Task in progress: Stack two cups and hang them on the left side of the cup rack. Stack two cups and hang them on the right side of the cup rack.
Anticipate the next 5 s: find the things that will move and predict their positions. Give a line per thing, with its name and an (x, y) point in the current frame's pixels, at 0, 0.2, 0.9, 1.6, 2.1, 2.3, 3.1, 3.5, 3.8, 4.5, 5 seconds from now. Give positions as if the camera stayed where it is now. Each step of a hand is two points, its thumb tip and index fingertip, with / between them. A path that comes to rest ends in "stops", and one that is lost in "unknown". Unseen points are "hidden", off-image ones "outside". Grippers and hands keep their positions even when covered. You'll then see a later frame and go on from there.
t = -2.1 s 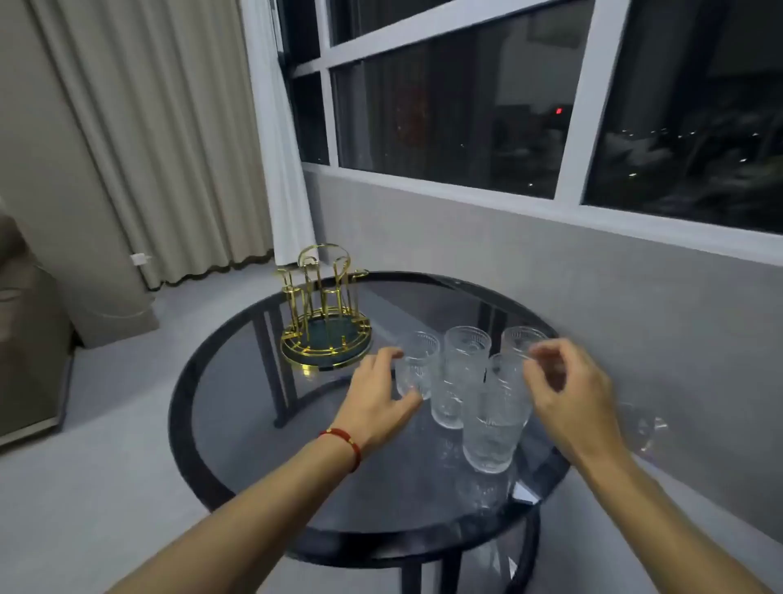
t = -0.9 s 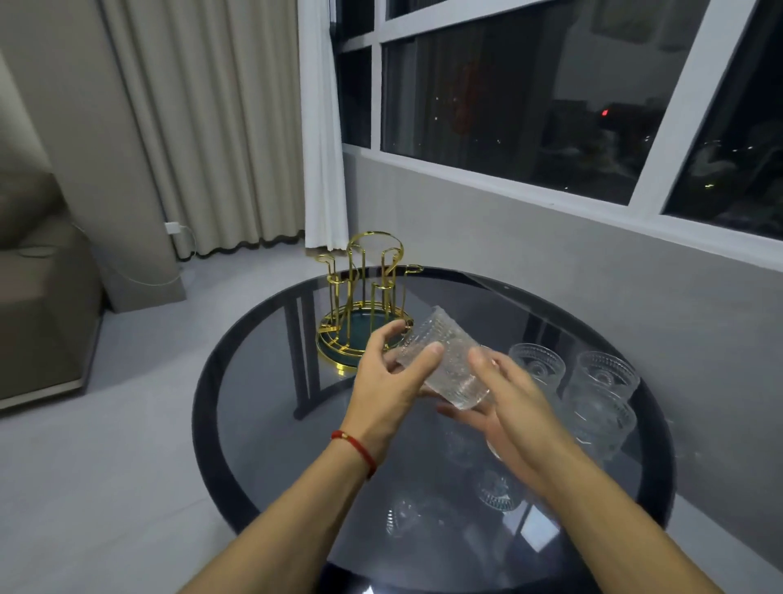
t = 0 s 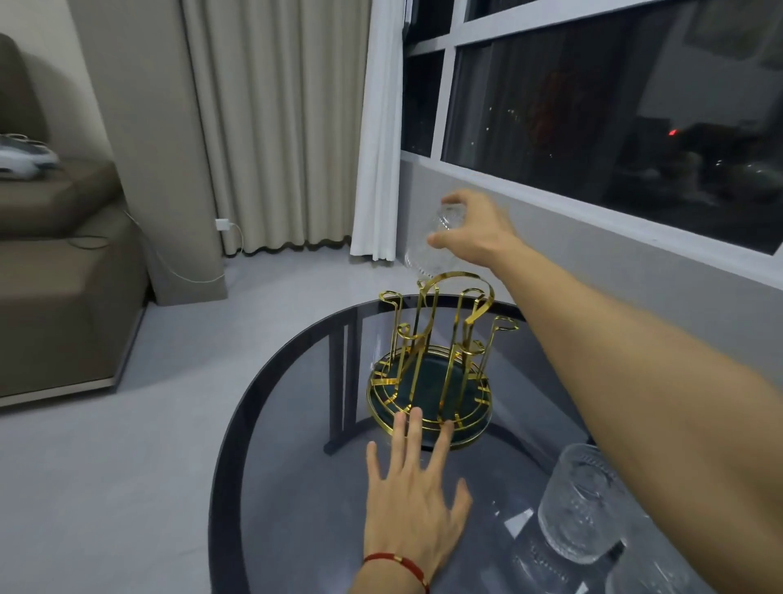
clear ribbed glass cup: (436, 245) (432, 276) (424, 309) stops
clear ribbed glass cup: (582, 505) (582, 505) (582, 505) (582, 505) (560, 474) (534, 463) (516, 443) (565, 282) (513, 256) (475, 308) (471, 313)
left hand: (468, 478)/(449, 415) (471, 479)/(450, 413) (463, 478)/(449, 414) (463, 478)/(446, 416) (626, 531)/(563, 430) (609, 517)/(545, 424) (441, 439)/(446, 408) (460, 478)/(438, 415) (459, 478)/(435, 415) stops
right hand: (428, 237)/(444, 199) (418, 271)/(421, 236) (412, 282)/(409, 274) (644, 412)/(620, 388) outside/(770, 559) (745, 589)/(734, 561) (583, 467)/(578, 426) (587, 259)/(626, 252) (514, 229)/(539, 208) (469, 292)/(463, 272) (470, 277)/(458, 279)

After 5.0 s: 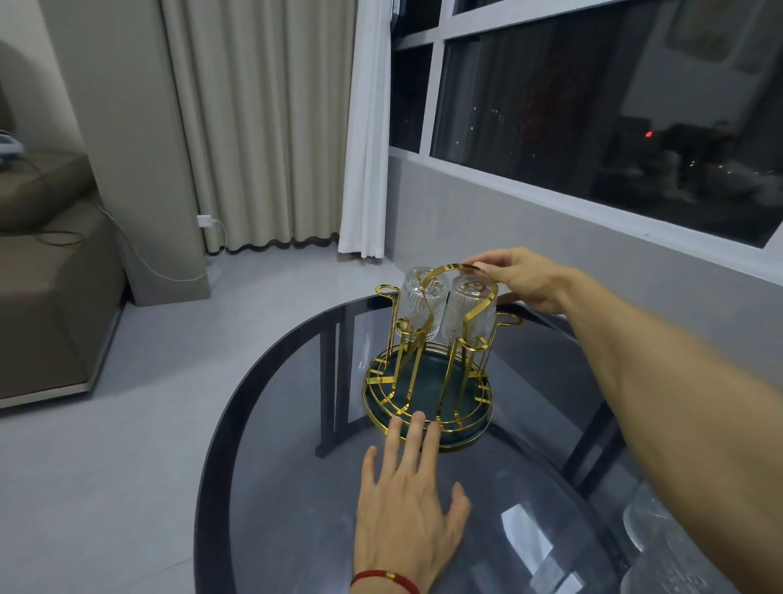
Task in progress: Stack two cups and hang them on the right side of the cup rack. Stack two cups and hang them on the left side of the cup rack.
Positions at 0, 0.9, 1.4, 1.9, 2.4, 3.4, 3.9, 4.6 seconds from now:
clear ribbed glass cup: (667, 572) (667, 572) (687, 586) (534, 504) (545, 410) (384, 284) (385, 321) (388, 320)
left hand: (464, 478)/(436, 411) (600, 564)/(545, 445) outside/(712, 533) (606, 531)/(525, 468) (455, 447)/(450, 428) (455, 477)/(446, 418) (455, 474)/(446, 418) (454, 495)/(447, 429)
right hand: (470, 271)/(457, 273) (635, 424)/(602, 410) outside (637, 544)/(626, 525) (597, 414)/(570, 390) (357, 265)/(384, 235) (364, 306)/(385, 283) (546, 448)/(526, 401)

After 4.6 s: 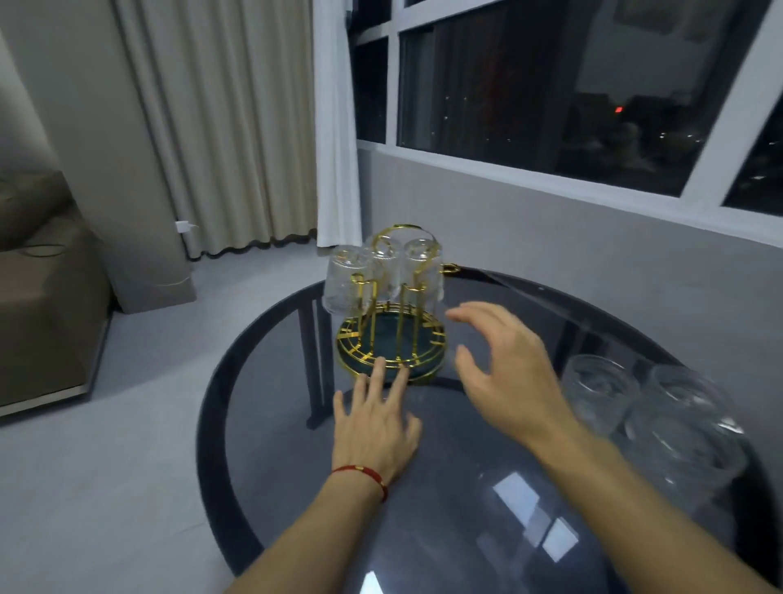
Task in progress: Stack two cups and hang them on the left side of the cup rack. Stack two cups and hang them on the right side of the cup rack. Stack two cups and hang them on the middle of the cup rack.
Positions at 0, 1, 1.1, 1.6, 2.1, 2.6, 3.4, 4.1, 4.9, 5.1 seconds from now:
clear ribbed glass cup: (683, 459) (677, 461) (677, 470) (532, 422) (494, 342) (463, 262) (443, 294) stops
clear ribbed glass cup: (596, 394) (596, 394) (596, 394) (596, 394) (596, 394) (596, 394) (596, 394) (596, 394) (582, 420) (542, 418)
left hand: (412, 413)/(403, 363) (616, 484)/(605, 385) (637, 487)/(610, 381) (552, 397)/(480, 337) (435, 369)/(425, 340) (429, 404)/(411, 358) (428, 405)/(409, 365) (432, 411)/(411, 369) (623, 428)/(558, 364) (573, 402)/(509, 369)
right hand: (464, 349)/(448, 317) (634, 471)/(695, 451) (630, 474)/(690, 454) (558, 415)/(541, 396) (517, 327)/(532, 310) (460, 243)/(485, 220) (430, 289)/(459, 244) (578, 424)/(567, 382) (613, 445)/(607, 417) (573, 410)/(552, 403)

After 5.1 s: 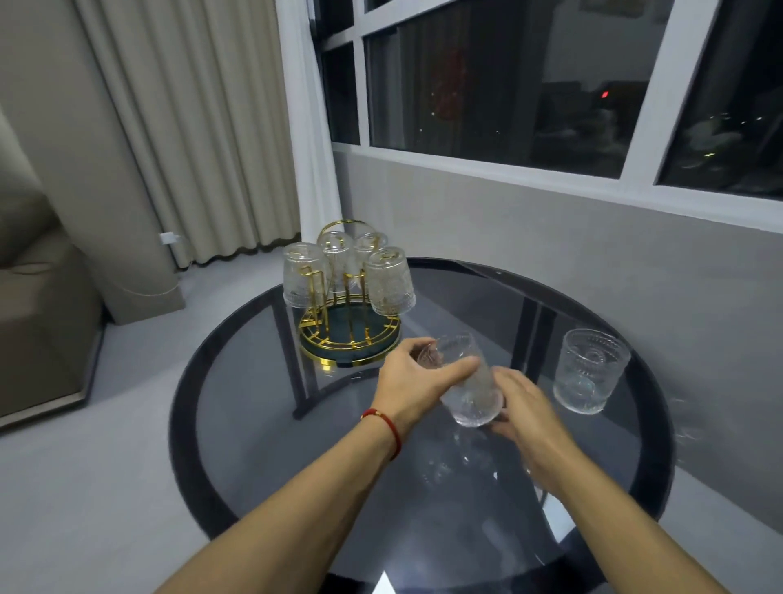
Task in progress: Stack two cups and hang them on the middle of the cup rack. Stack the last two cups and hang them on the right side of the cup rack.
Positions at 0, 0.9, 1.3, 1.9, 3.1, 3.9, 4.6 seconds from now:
clear ribbed glass cup: (466, 381) (317, 253) (311, 283) (312, 294) stops
clear ribbed glass cup: (590, 371) (590, 371) (590, 371) (590, 371) (496, 360) (389, 301) (355, 277)
left hand: (478, 361)/(437, 341) (378, 387)/(359, 351) (376, 388)/(359, 352) (375, 389)/(361, 358) (475, 372)/(437, 331) (368, 392)/(357, 348) (361, 394)/(348, 349)
right hand: (494, 372)/(481, 370) (304, 241)/(328, 202) (296, 267)/(317, 237) (371, 310)/(363, 287) (470, 382)/(501, 350) (387, 295)/(423, 273) (338, 260)/(351, 238)

